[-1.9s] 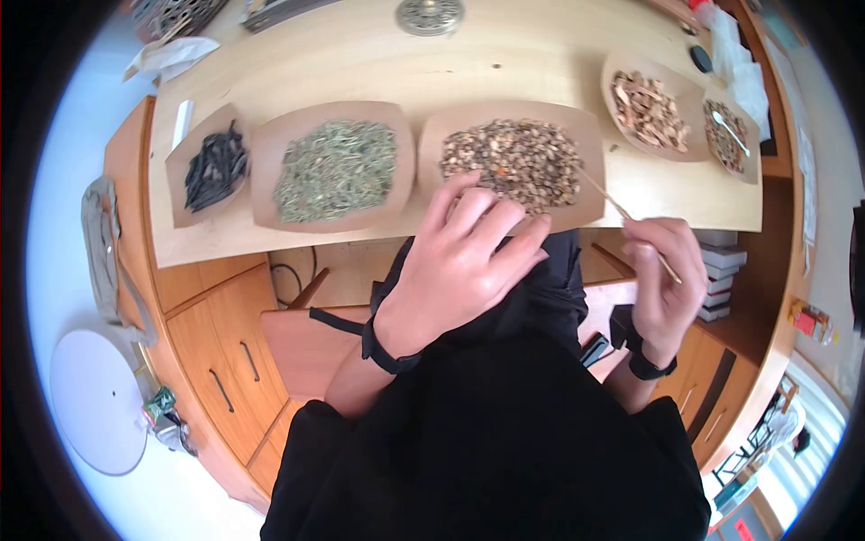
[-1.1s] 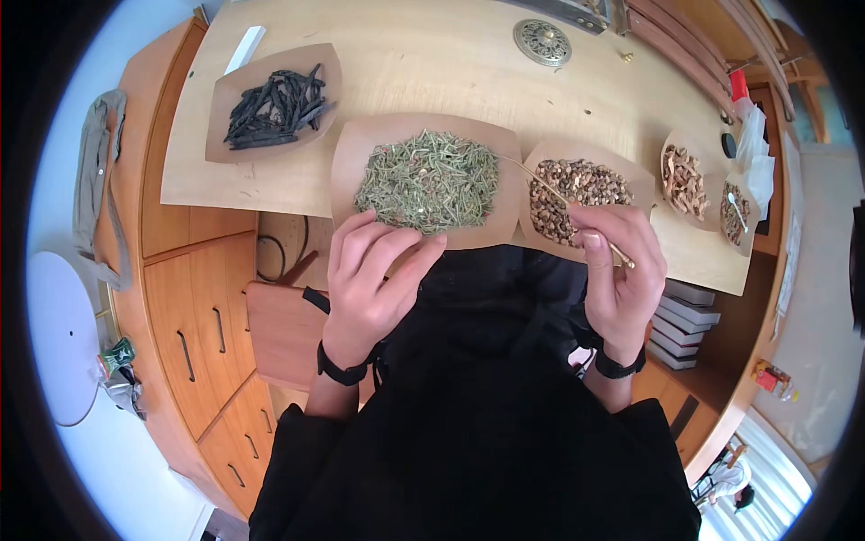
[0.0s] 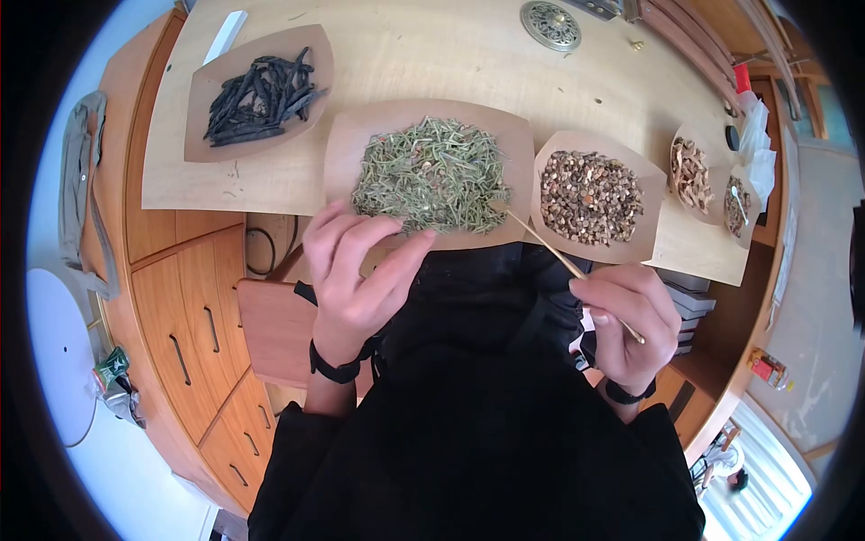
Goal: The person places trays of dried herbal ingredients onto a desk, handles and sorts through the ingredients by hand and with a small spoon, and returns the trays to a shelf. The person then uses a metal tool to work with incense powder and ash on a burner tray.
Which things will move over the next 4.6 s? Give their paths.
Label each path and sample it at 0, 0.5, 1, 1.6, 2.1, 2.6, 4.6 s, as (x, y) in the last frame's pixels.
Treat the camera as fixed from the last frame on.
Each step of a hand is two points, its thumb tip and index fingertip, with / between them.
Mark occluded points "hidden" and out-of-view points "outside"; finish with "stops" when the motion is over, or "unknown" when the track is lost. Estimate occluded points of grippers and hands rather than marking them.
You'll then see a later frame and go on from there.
long thin brass spoon: (564, 261) (539, 241) (551, 197) (521, 202) (520, 246) (509, 273) (476, 236)
left hand: (410, 242)/(424, 236) (403, 245)/(418, 238) (409, 246)/(417, 238) (408, 247)/(407, 239) (407, 245)/(410, 237) (404, 245)/(407, 237) (376, 244)/(379, 239)
right hand: (573, 303)/(573, 280) (554, 263)/(546, 247) (569, 218)/(561, 203) (536, 231)/(527, 208) (533, 287)/(529, 263) (521, 305)/(515, 283) (492, 267)/(481, 248)

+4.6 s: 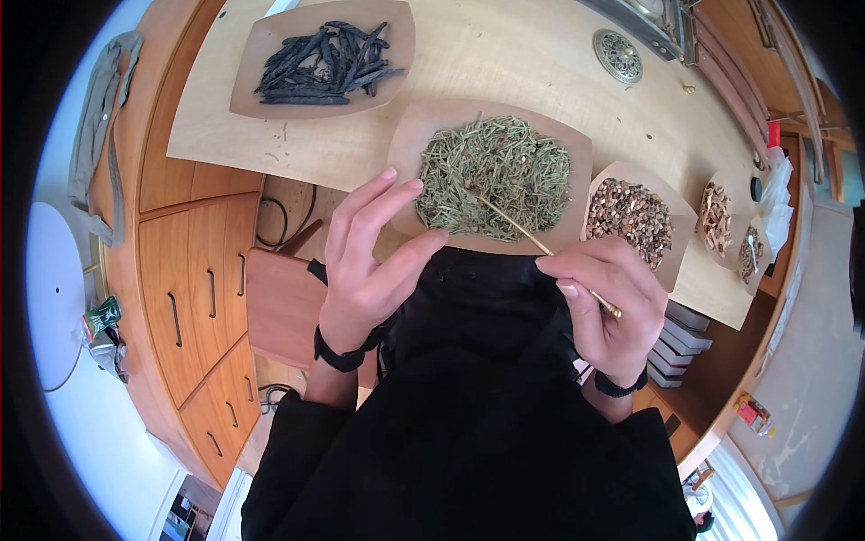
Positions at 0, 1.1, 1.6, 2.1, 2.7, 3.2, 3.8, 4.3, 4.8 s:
long thin brass spoon: (542, 246) (529, 231) (532, 229) (522, 187) (630, 246) (562, 237) (556, 227) (606, 247) (621, 268)
paper tray of dried green herbs: (491, 177) (490, 176) (487, 175) (485, 173) (487, 175) (488, 176) (488, 176) (496, 179) (513, 184)
left hand: (425, 236)/(433, 232) (424, 240)/(435, 234) (418, 236)/(428, 227) (422, 237)/(426, 231) (430, 239)/(431, 212) (423, 238)/(433, 225) (427, 239)/(432, 221) (471, 254)/(472, 214) (488, 232)/(543, 175)
right hand: (550, 277)/(547, 258) (541, 256)/(534, 240) (549, 247)/(538, 233) (539, 206)/(527, 189) (668, 263)/(649, 254) (589, 240)/(568, 228) (601, 238)/(576, 220) (619, 272)/(612, 259) (627, 288)/(630, 276)

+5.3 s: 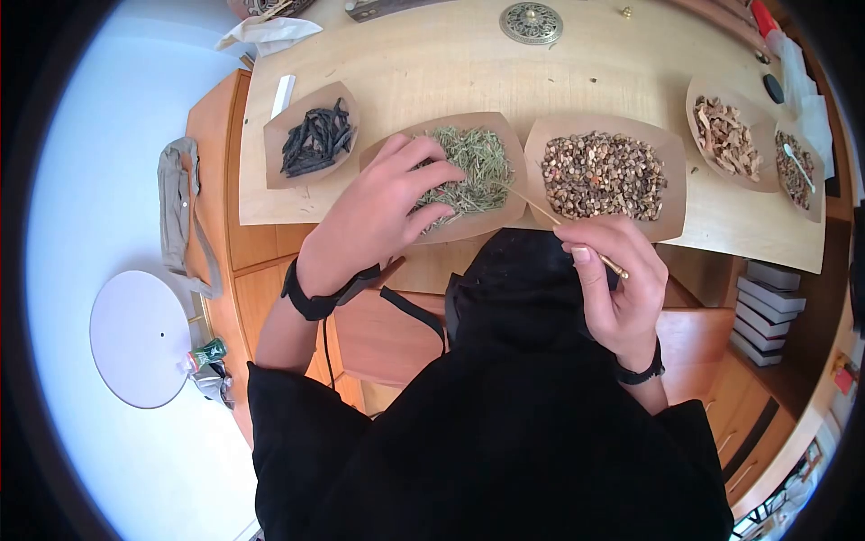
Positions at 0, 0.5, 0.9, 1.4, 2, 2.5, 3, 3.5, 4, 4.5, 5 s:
long thin brass spoon: (560, 223) (558, 221) (557, 218) (554, 221) (556, 219) (555, 221) (566, 222) (576, 223) (577, 221) (575, 221) hidden
left hand: (445, 212)/(460, 176) (437, 184)/(444, 168) (428, 206)/(452, 171) (422, 209)/(466, 180) (419, 198)/(459, 181) (408, 186)/(448, 158) (420, 192)/(452, 165) (455, 211)/(500, 170) (444, 197)/(474, 184) (420, 182)/(452, 172) (419, 184)/(459, 165)

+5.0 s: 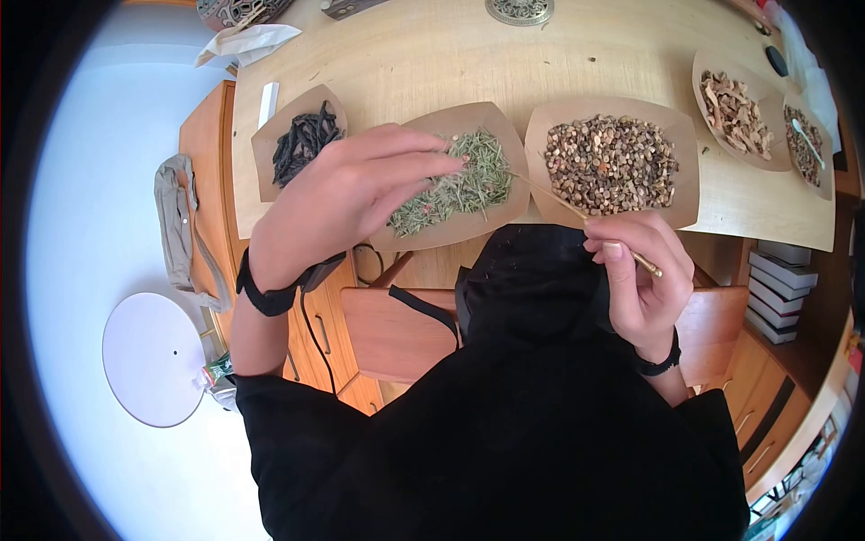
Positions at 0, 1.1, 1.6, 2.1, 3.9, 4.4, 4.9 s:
left hand: (413, 187)/(454, 164) (400, 219)/(438, 171) (406, 210)/(457, 174) (404, 203)/(440, 182) (362, 111)/(449, 128) (310, 122)/(444, 116) (438, 217)/(495, 163)

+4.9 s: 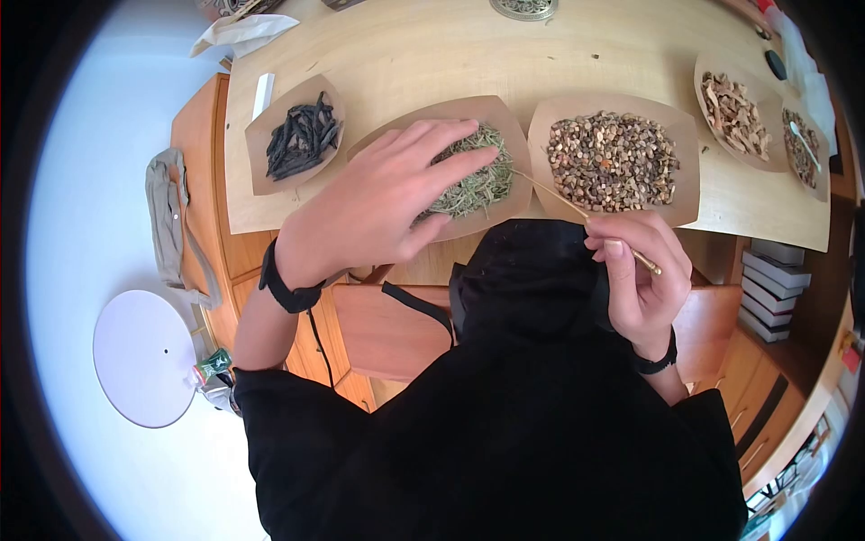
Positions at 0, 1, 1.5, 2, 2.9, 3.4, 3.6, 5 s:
left hand: (438, 211)/(498, 156) (433, 193)/(475, 178) (418, 193)/(459, 174) (417, 184)/(462, 170) (449, 187)/(477, 162) (468, 198)/(493, 175) (465, 195)/(486, 184) (408, 205)/(428, 163)

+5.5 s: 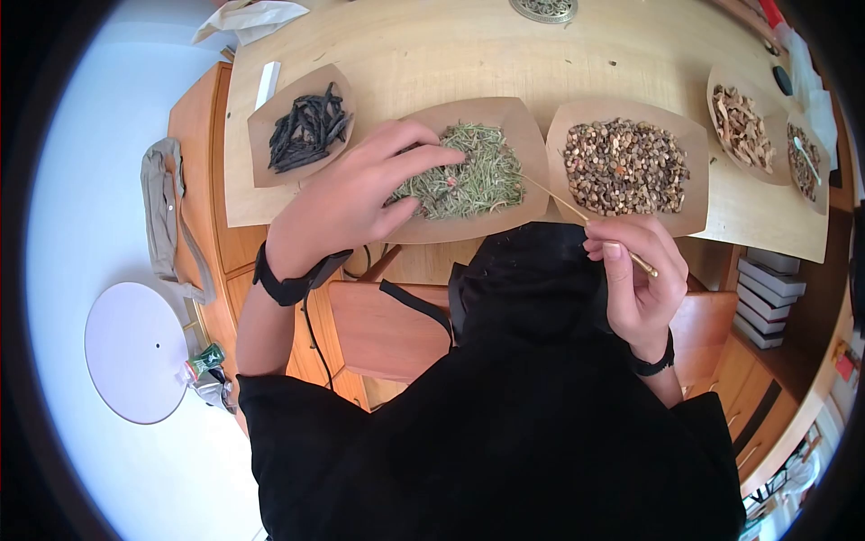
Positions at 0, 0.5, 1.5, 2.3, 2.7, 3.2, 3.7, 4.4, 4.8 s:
long thin brass spoon: (587, 216) (586, 216) hidden hidden (586, 214) (587, 215) (555, 239) (558, 230) (561, 230)
left hand: (410, 203)/(458, 156) (423, 183)/(462, 159) (419, 161)/(462, 145) (463, 219)/(493, 157) (446, 189)/(491, 161) (429, 195)/(473, 170) (437, 187)/(492, 146) (445, 193)/(496, 161) (450, 195)/(495, 162)

